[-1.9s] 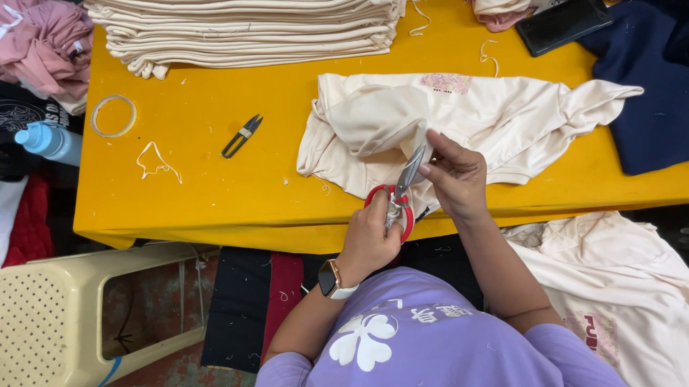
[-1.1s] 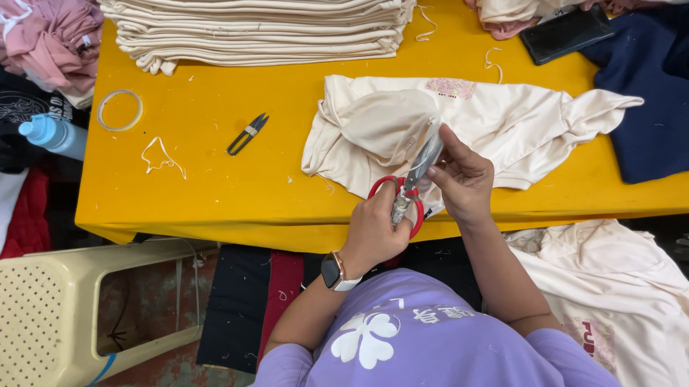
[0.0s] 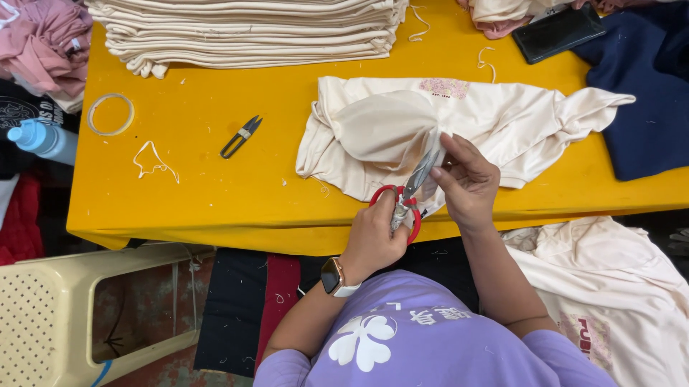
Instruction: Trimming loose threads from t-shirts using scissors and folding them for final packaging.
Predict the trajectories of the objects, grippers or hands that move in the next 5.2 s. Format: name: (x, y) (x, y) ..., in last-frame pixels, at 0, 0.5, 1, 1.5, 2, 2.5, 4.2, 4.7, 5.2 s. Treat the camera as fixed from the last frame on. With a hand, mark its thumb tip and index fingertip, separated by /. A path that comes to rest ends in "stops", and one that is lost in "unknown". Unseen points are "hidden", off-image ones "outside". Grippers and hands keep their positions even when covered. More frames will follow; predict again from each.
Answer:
red-handled scissors: (406, 197) (411, 198) (415, 195) (415, 193) (413, 196) (412, 195) (348, 131) (406, 136) (427, 123)
cream t-shirt with pink logo: (452, 129) (451, 130) (451, 129) (451, 127) (452, 128) (451, 126) (489, 110) (479, 121) (473, 133)
left hand: (403, 226)/(400, 209) (406, 228)/(406, 211) (409, 227)/(410, 210) (410, 224)/(406, 204) (409, 229)/(405, 209) (409, 225)/(409, 207) (379, 131)/(368, 127) (387, 154)/(401, 135) (437, 143)/(426, 127)

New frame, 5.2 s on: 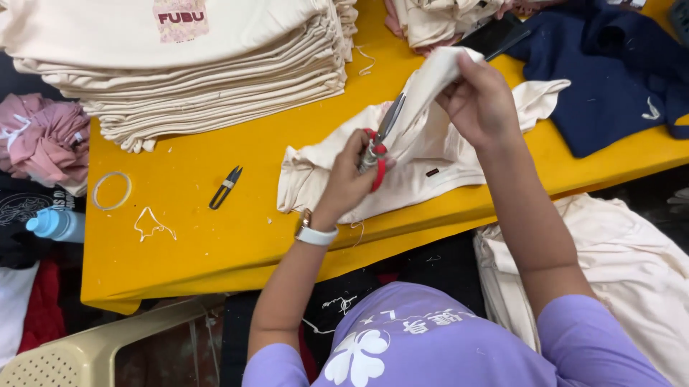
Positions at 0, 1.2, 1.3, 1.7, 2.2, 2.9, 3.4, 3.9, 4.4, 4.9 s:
red-handled scissors: (377, 144) (346, 181) (353, 187) (348, 183) (371, 155) (379, 189) (379, 206) (387, 206) (395, 205) (400, 201)
cream t-shirt with pink logo: (420, 145) (425, 127) (421, 136) (424, 142) (421, 144) (423, 140) (423, 138) stops
left hand: (389, 160)/(377, 148) (367, 178)/(354, 181) (373, 189)/(359, 191) (364, 189)/(352, 192) (385, 165)/(370, 159) (402, 201)/(380, 189) (387, 225)/(376, 204) (387, 229)/(384, 207) (391, 227)/(390, 207) (396, 225)/(395, 205)
right hand: (459, 62)/(449, 57) (391, 163)/(412, 138) (391, 176)/(392, 166) (385, 204)/(389, 189) (396, 201)/(398, 182) (407, 177)/(418, 138) (417, 178)/(428, 144) (416, 181)/(434, 137) stops

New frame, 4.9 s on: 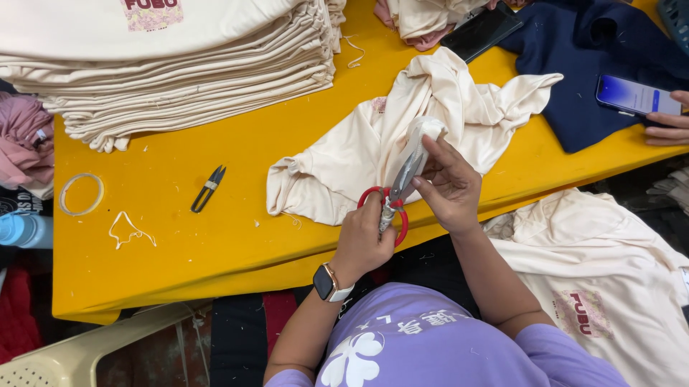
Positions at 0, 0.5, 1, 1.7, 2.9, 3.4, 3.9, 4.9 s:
red-handled scissors: (393, 201) (397, 200) (400, 200) (399, 196) (374, 178) (362, 173) (363, 175) (355, 178)
black smartphone: (481, 33) (481, 33) (481, 33) (481, 33) (481, 33) (481, 33) (484, 15) (555, 71)
left hand: (389, 225)/(388, 205) (395, 227)/(391, 206) (396, 228)/(394, 208) (398, 226)/(397, 201) (378, 203)/(378, 174) (369, 192)/(368, 164) (368, 193)/(370, 164) (362, 194)/(359, 171)
right hand: (412, 178)/(429, 137) (415, 178)/(432, 140) (418, 179)/(434, 142) (413, 187)/(430, 145) (435, 140)/(427, 122) (466, 40)/(491, 28) (458, 22)/(476, 19) (570, 66)/(568, 74)

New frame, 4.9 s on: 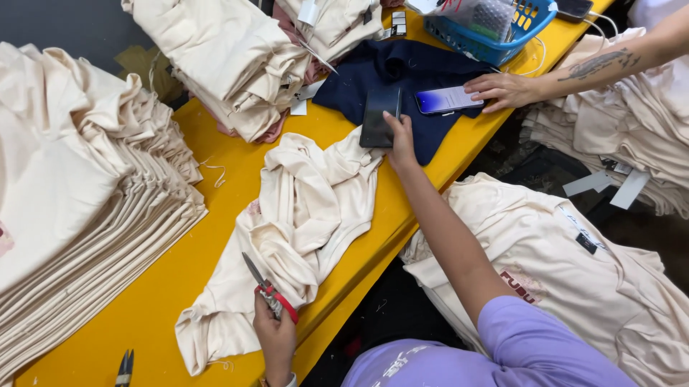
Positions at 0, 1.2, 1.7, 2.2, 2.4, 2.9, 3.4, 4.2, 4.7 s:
left hand: (283, 302)/(269, 282) (286, 304)/(282, 288) (288, 302)/(285, 291) (289, 304)/(285, 289) (288, 306)/(284, 291) (289, 303)/(283, 287) (290, 303)/(284, 287) (290, 303)/(286, 288) (292, 304)/(289, 291)
right hand: (386, 111)/(392, 113) (384, 129)/(394, 116) (378, 130)/(392, 115) (385, 123)/(393, 115) (384, 116)/(393, 118) (386, 125)/(396, 116) (392, 122)/(384, 113) (377, 114)/(385, 111) (380, 113)/(387, 112)

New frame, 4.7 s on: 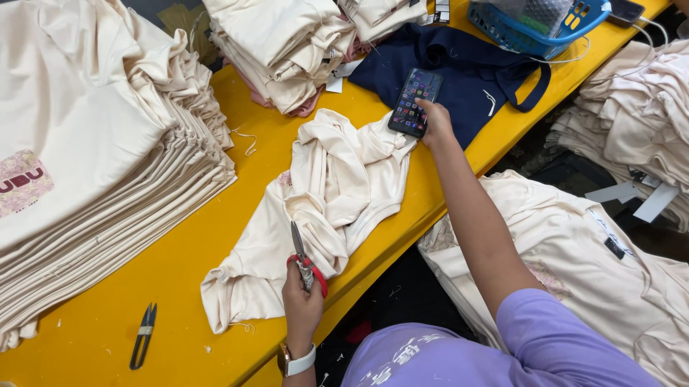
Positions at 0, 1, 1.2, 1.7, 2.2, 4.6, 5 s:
red-handled scissors: (304, 262) (305, 262) (306, 262) (306, 260) (301, 261) (264, 267) (269, 273)
left hand: (313, 278)/(312, 264) (315, 278)/(312, 263) (315, 278)/(314, 264) (315, 277)/(313, 262) (313, 276)/(312, 263) (292, 264)/(277, 250) (294, 267)/(284, 264)
right hand: (415, 100)/(421, 100) (432, 101)/(429, 104) (433, 101)/(427, 102) (436, 104)/(425, 99) (438, 106)/(427, 101) (552, 87)/(545, 82) (295, 221)/(289, 197)

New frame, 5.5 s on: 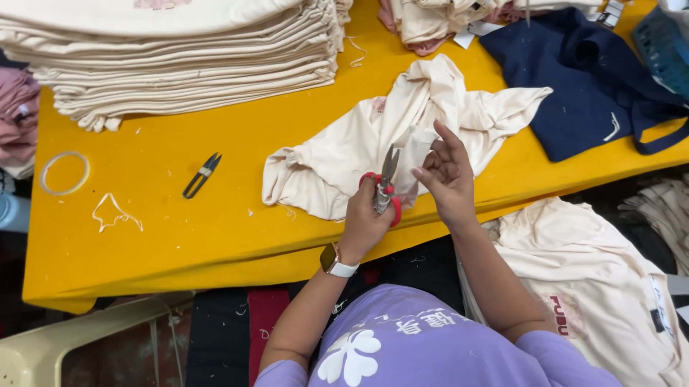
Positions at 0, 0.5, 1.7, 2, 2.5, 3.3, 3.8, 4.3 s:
red-handled scissors: (384, 188) (375, 216) (390, 215) (393, 213) (396, 214) (401, 211) stops
left hand: (401, 202)/(383, 191) (384, 232)/(373, 225) (385, 240)/(384, 224) (390, 238)/(386, 223) (394, 240)/(389, 224) (396, 240)/(394, 223) (400, 241)/(398, 223) (401, 240)/(401, 221)
right hand: (417, 169)/(440, 124) (426, 172)/(436, 140) (412, 194)/(434, 157) (412, 196)/(433, 161) (418, 193)/(436, 162) (420, 193)/(438, 158) (423, 193)/(439, 161) (429, 192)/(442, 166)

